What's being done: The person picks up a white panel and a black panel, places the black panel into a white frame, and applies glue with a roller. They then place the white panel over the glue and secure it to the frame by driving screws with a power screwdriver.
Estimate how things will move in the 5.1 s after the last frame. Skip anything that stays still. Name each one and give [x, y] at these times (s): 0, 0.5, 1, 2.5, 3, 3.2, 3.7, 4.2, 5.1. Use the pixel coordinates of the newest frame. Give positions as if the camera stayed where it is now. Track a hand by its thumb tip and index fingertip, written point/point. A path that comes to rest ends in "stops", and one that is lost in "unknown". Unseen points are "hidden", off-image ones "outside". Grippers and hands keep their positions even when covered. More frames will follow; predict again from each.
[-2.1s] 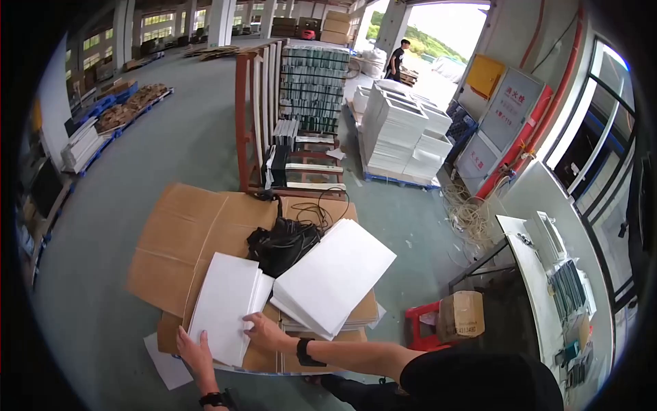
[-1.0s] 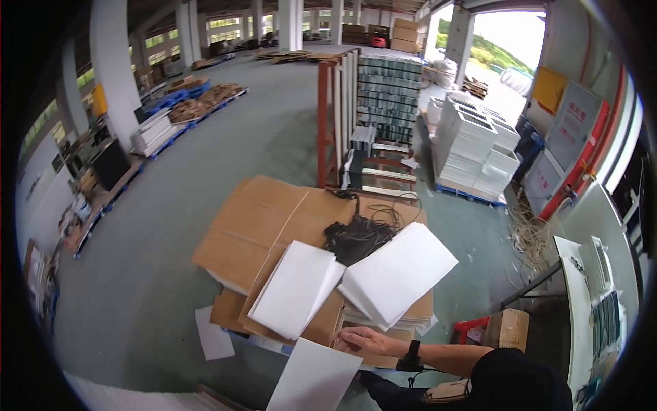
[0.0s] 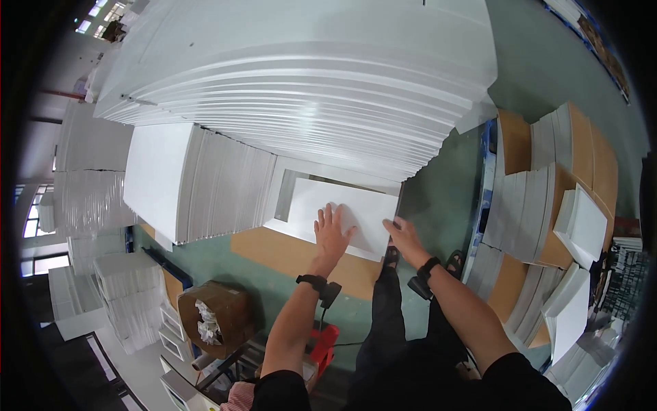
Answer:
large white foam sheet: [571, 311] [571, 311] [571, 311] [572, 317] [572, 320] [576, 322] [549, 312] [425, 273] [338, 204]
left hand: [354, 229]/[340, 206] [339, 224]/[327, 200] [325, 217]/[314, 195] [554, 315]/[558, 300] [554, 316]/[558, 301] [555, 311]/[559, 295] [517, 338]/[513, 334] [387, 297]/[388, 297] [317, 227]/[303, 230]
right hand: [386, 219]/[385, 223] [424, 258]/[423, 256] [449, 285]/[446, 283] [559, 358]/[560, 360] [563, 357]/[562, 361] [569, 362]/[566, 361] [548, 356]/[548, 354] [477, 307]/[475, 308] [395, 218]/[399, 232]

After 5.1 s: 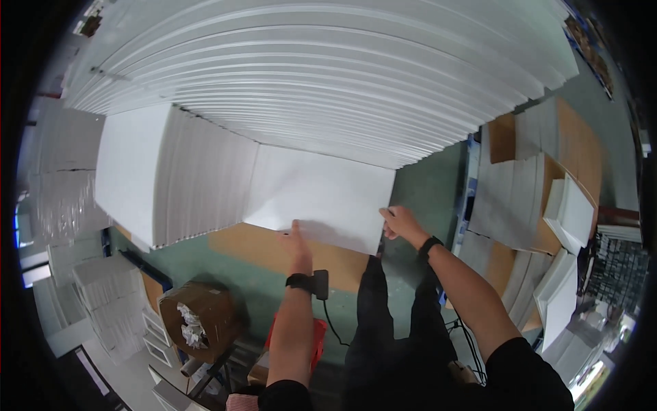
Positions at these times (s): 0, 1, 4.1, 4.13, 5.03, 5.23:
left hand: [297, 223]/[282, 227] [298, 222]/[285, 230] outside outside outside outside
right hand: [382, 210]/[386, 224] [421, 232]/[424, 243] outside outside outside outside

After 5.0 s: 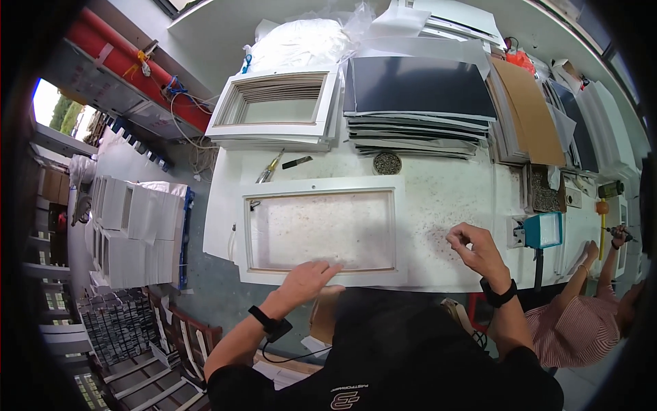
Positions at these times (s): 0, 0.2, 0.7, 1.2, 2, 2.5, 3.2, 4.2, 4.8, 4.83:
white rectangular frame: [322, 230] [336, 235] [336, 226] stops
black panel: [419, 87] [419, 87] [419, 87] [427, 85] [430, 88] [434, 88] [430, 84] [483, 16] [403, 189] [396, 203]
left hand: [340, 287]/[337, 264] [351, 284]/[350, 264] [347, 274]/[350, 258] [375, 122]/[365, 95] [392, 124]/[383, 99] [391, 125]/[385, 98] [392, 124]/[388, 99] [387, 155]/[374, 117] [306, 211]/[318, 198] [309, 219]/[317, 207]
right hand: [451, 240]/[454, 238] [462, 242]/[464, 242] [453, 224]/[457, 224] [503, 119]/[505, 117] [506, 117]/[505, 122] [502, 117]/[502, 125] [504, 98]/[506, 108] [534, 32]/[530, 35] [483, 221]/[475, 212] [475, 229]/[466, 221]

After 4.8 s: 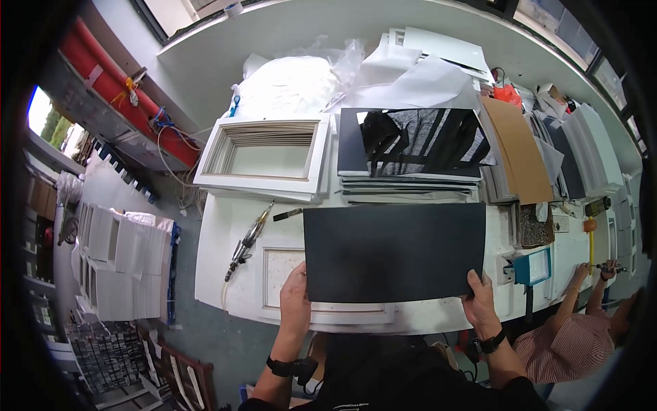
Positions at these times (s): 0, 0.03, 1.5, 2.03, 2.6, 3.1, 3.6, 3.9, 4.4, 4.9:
black panel: [395, 253] [389, 265] [343, 281] [337, 281] [338, 274] [328, 281] [335, 289] [341, 284] [352, 280] [344, 280]
left hand: [301, 276]/[310, 260] [304, 283]/[310, 269] [263, 296]/[258, 282] [263, 298]/[260, 285] [261, 299]/[260, 285] [255, 298]/[257, 285] [351, 325]/[361, 308] [354, 324]/[360, 301] [361, 322]/[361, 293] [370, 291]/[377, 261]
right hand: [473, 272]/[464, 263] [464, 280]/[456, 271] [401, 287]/[395, 283] [391, 282]/[386, 278] [391, 279]/[391, 281] [380, 284]/[398, 293] [392, 321]/[396, 300] [398, 329]/[398, 310] [410, 330]/[402, 314] [397, 333]/[396, 310]

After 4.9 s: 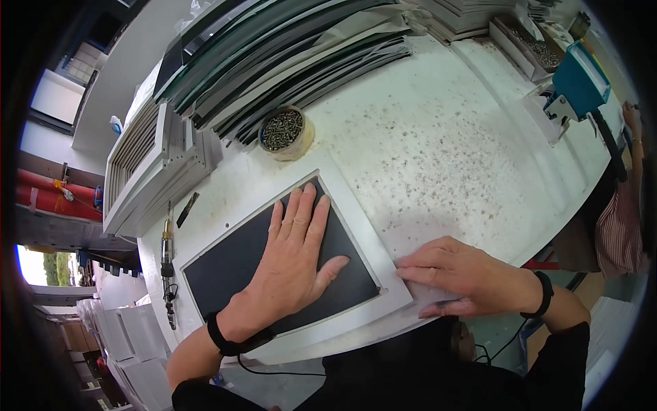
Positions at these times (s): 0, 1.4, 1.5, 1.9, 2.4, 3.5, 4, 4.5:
teal glue roller: [578, 84] [578, 84] [578, 84] [578, 84] [578, 84] [578, 84] [563, 76] [565, 80]
left hand: [342, 260]/[322, 200] [361, 283]/[338, 219] [362, 284]/[341, 223] [327, 252]/[306, 204] [252, 278]/[222, 244] [287, 361]/[282, 331] [562, 208]/[541, 137] [549, 143]/[521, 92]
right hand: [428, 316]/[403, 276] [400, 299]/[393, 257] [400, 299]/[394, 258] [403, 300]/[395, 261] [413, 295]/[398, 257] [524, 222]/[531, 187] [577, 119]/[588, 134] [580, 127]/[585, 127]

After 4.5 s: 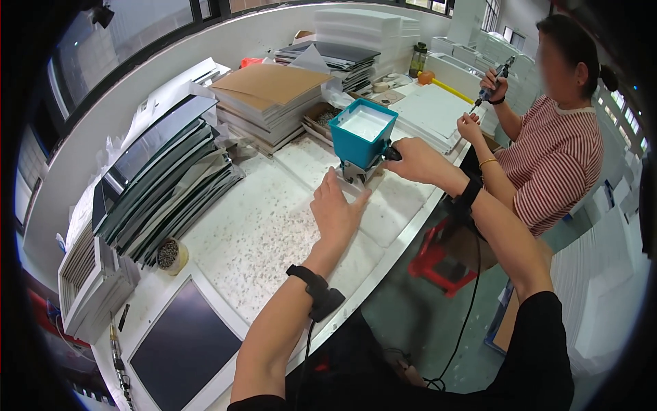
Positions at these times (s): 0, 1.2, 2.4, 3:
teal glue roller: [362, 138] [211, 250] [194, 274] [149, 319]
left hand: [367, 196]/[330, 170] outside/[156, 399] outside/[156, 401] [174, 410]/[146, 398]
right hand: [387, 167]/[398, 162] [223, 268]/[223, 251] [203, 282]/[198, 272] [156, 333]/[150, 324]

